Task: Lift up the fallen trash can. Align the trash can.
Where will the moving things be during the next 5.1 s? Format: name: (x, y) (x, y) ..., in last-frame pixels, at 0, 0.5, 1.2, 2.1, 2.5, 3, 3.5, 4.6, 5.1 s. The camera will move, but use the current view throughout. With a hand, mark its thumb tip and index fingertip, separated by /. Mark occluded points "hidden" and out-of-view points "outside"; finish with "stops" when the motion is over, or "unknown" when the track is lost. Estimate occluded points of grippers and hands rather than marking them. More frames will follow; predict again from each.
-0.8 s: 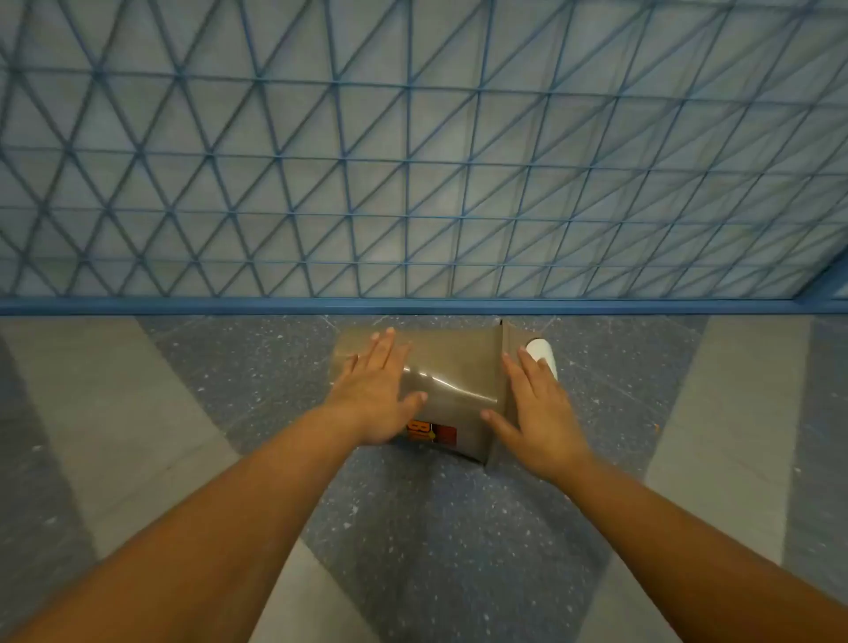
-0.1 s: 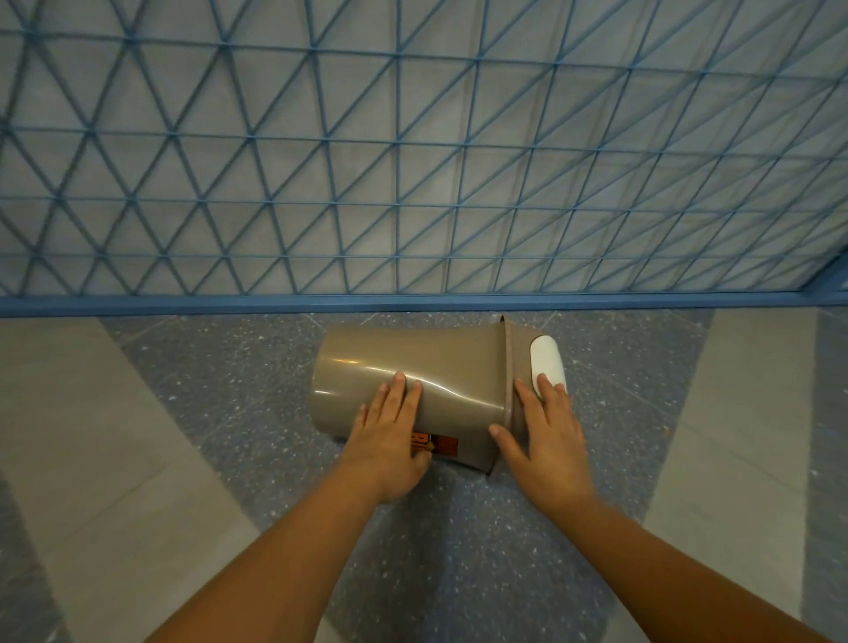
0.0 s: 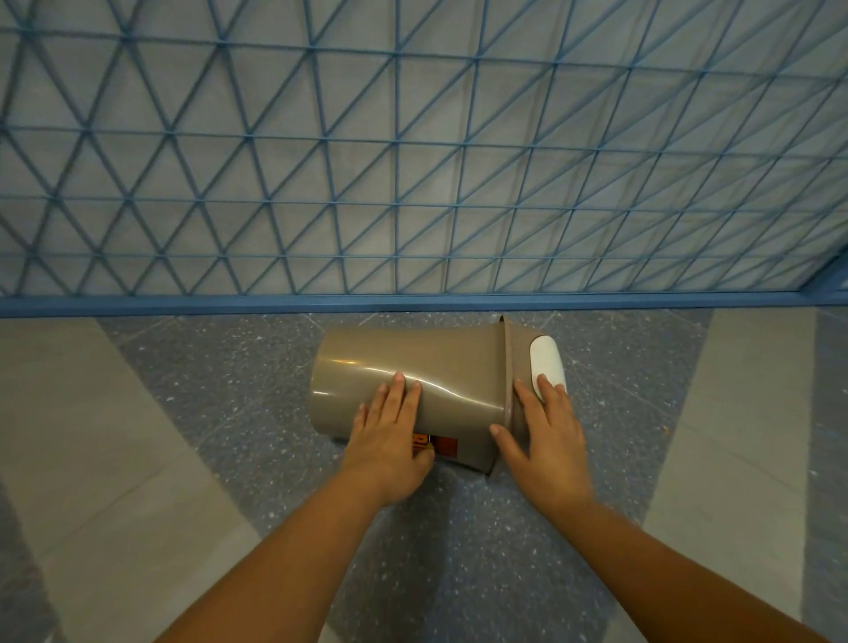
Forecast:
brown trash can with white swing lid: (437, 391) (437, 391) (452, 351) (380, 382) (382, 384) (383, 380) (396, 370) (420, 317) (423, 274)
left hand: (432, 442)/(412, 374) (512, 391)/(493, 365) (456, 319)/(454, 335) (275, 385)/(305, 379) (311, 443)/(334, 427) (388, 446)/(370, 446) (300, 376)/(308, 373) (356, 334)/(343, 318) (369, 276)/(361, 265)
right hand: (495, 424)/(520, 376) (566, 399)/(588, 382) (530, 355)/(539, 329) (358, 436)/(373, 340) (473, 292)/(465, 271) (475, 314)/(465, 305) (486, 393)/(473, 376) (502, 325)/(509, 302) (494, 270)/(502, 257)

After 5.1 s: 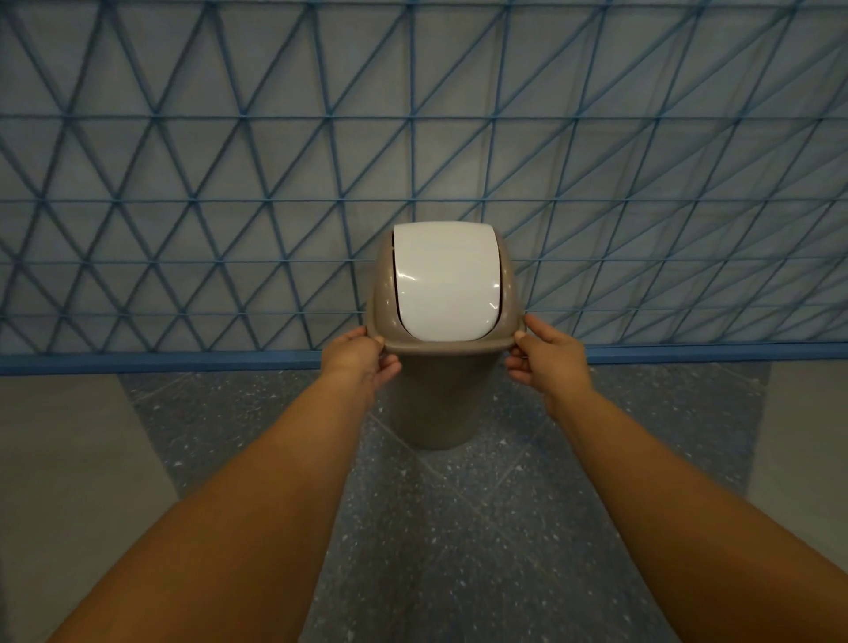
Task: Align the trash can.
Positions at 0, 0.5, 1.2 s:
left hand: (382, 340)/(375, 327) (380, 331)/(378, 323) (386, 344)/(390, 343)
right hand: (518, 332)/(527, 316) (516, 349)/(535, 329) (518, 335)/(516, 331)

